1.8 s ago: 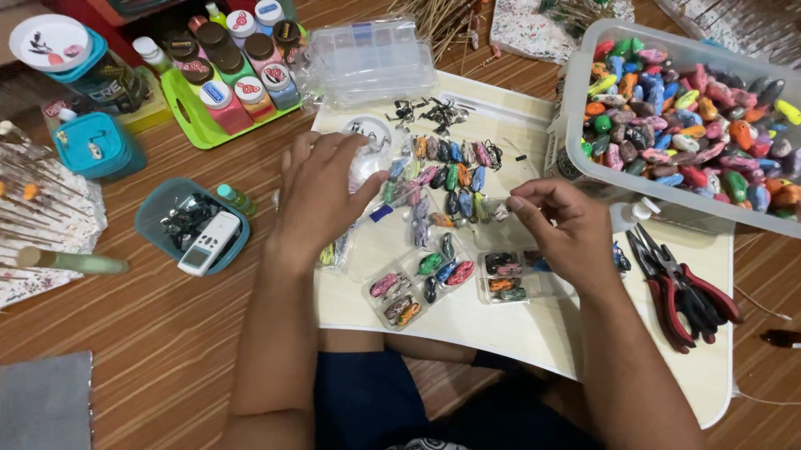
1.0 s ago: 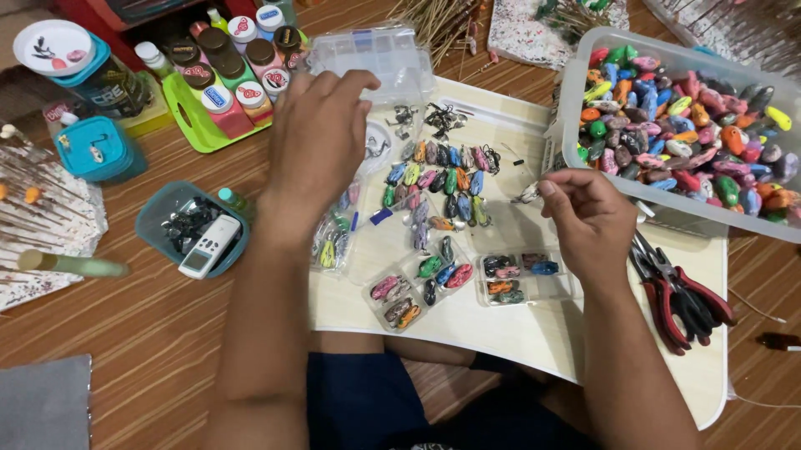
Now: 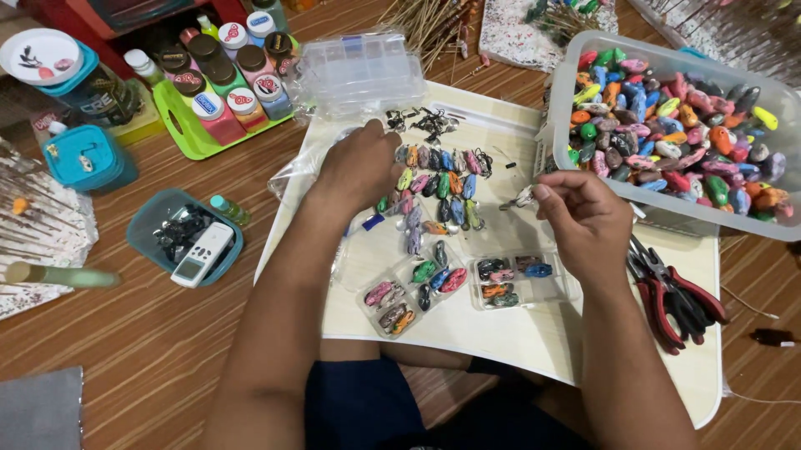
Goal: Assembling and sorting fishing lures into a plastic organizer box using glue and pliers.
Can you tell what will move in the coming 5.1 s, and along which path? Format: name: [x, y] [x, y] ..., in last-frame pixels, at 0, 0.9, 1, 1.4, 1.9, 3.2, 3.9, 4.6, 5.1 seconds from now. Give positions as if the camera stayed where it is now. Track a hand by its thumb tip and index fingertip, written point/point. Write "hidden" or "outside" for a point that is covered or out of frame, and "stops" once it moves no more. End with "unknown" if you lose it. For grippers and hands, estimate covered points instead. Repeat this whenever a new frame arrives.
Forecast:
white speckled frog lure: [524, 196] [520, 199] [520, 199] [520, 202] [520, 202] [497, 240] [502, 246] stops
gray-green frog lure with hook: [402, 154] [402, 154] [402, 154] [402, 156] [407, 150] [482, 185] [494, 197] [506, 210] [515, 203]
left hand: [395, 169]/[391, 151] [397, 163]/[394, 153] [393, 158]/[392, 154] [389, 158]/[392, 153] [398, 161]/[401, 147] [470, 199]/[479, 173] [497, 213]/[506, 203] [497, 214]/[505, 199] [495, 199]/[508, 189]
right hand: [540, 191]/[545, 178] [536, 192]/[541, 179] [538, 192]/[541, 180] [537, 192]/[542, 181] [536, 194]/[541, 182] [511, 234]/[507, 226] [498, 213]/[499, 191] [502, 216]/[511, 202] [507, 211]/[533, 196]

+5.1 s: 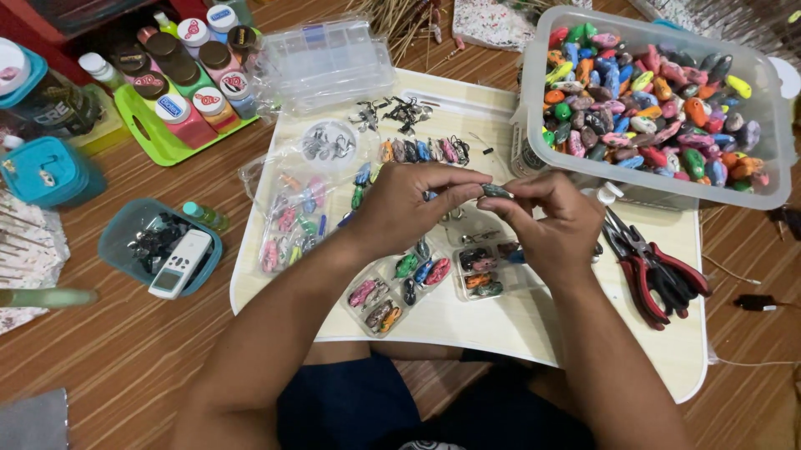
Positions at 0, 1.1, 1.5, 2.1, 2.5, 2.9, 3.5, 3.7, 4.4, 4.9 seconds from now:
gray-green frog lure with hook: [496, 191] [484, 202] [430, 251] [414, 257] [427, 249] stops
lavender frog lure: [395, 237] [395, 237] [395, 237] [395, 237] [395, 237] [398, 233] [503, 207] [507, 207] [522, 228] [516, 228]
left hand: [473, 190]/[486, 179] [460, 222]/[480, 190] [418, 209]/[424, 185] [414, 206]/[414, 184] [407, 204]/[398, 191] [404, 201]/[394, 191] [385, 199]/[376, 201] [377, 199]/[367, 206] [388, 202]/[379, 209] [388, 187]/[368, 206]
right hand: [488, 200]/[514, 184] [496, 211]/[507, 201] [425, 263]/[424, 253] [403, 265]/[400, 260] [412, 247]/[392, 240] [406, 246]/[397, 241] [511, 216]/[501, 205] [519, 213]/[512, 200] [531, 224]/[526, 218] [522, 216]/[516, 211]

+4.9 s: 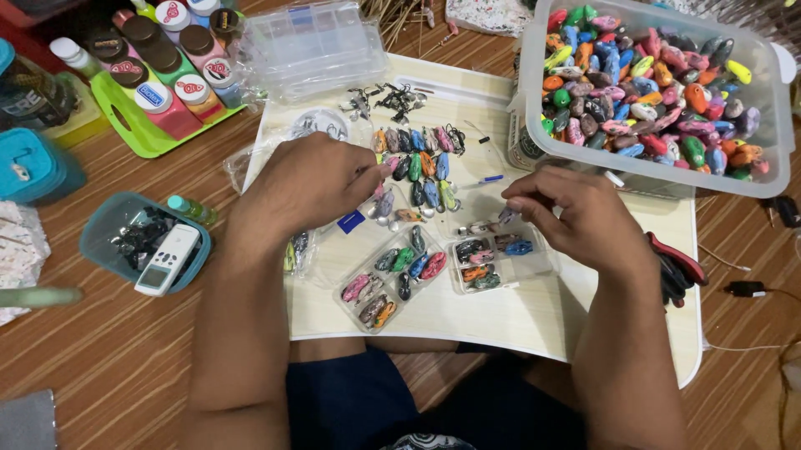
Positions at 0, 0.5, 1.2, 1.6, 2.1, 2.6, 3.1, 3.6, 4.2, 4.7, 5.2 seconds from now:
lavender frog lure: [507, 215] [504, 226] [501, 224] [503, 219] [503, 224] [504, 222] [481, 218] [492, 216] [489, 217] [482, 195] [375, 144]
left hand: [375, 175]/[354, 194] [358, 133]/[346, 149] [352, 161]/[353, 133] [357, 169]/[352, 136] [337, 149]/[338, 129] [340, 138]/[335, 133] [340, 135]/[334, 130] [333, 130]/[331, 125] [331, 126]/[328, 121] [335, 127]/[330, 121] [338, 129]/[334, 128]
right hand: [512, 203]/[506, 197] [513, 222]/[503, 215] [480, 243]/[485, 224] [513, 230]/[506, 210] [511, 228]/[512, 219] [513, 226]/[511, 215] [514, 215]/[503, 204] [502, 239]/[493, 204] [508, 228]/[499, 213] [495, 208]/[487, 193] [383, 144]/[382, 138]

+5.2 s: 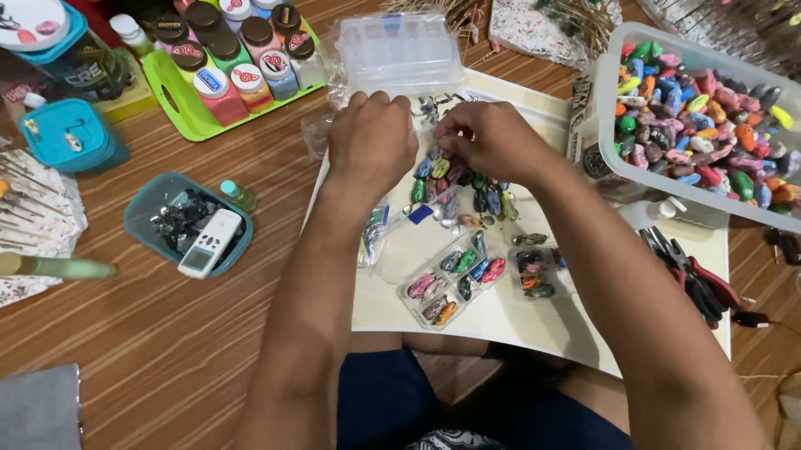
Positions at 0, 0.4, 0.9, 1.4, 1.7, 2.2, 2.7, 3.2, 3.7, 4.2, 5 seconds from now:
dark gray lure body: hidden hidden hidden hidden hidden hidden [752, 152] [752, 152] [751, 154] [743, 154] [533, 179]
left hand: [402, 130]/[398, 128] [411, 142]/[407, 141] [447, 188]/[430, 187] [447, 187]/[428, 191] [446, 185]/[428, 192] [448, 186]/[430, 192] [449, 189]/[431, 188] [452, 190]/[431, 189] [448, 189]/[429, 187] [446, 179]/[431, 177] [444, 162]/[427, 168]
right hand: [447, 148]/[446, 142] [491, 220]/[486, 207] [484, 242]/[484, 237] [485, 239]/[485, 242] [488, 243]/[484, 240] [509, 235]/[505, 226] [792, 159]/[791, 151] [756, 166]/[755, 152] [737, 170]/[740, 155] [734, 167]/[755, 153] [544, 181]/[529, 173]

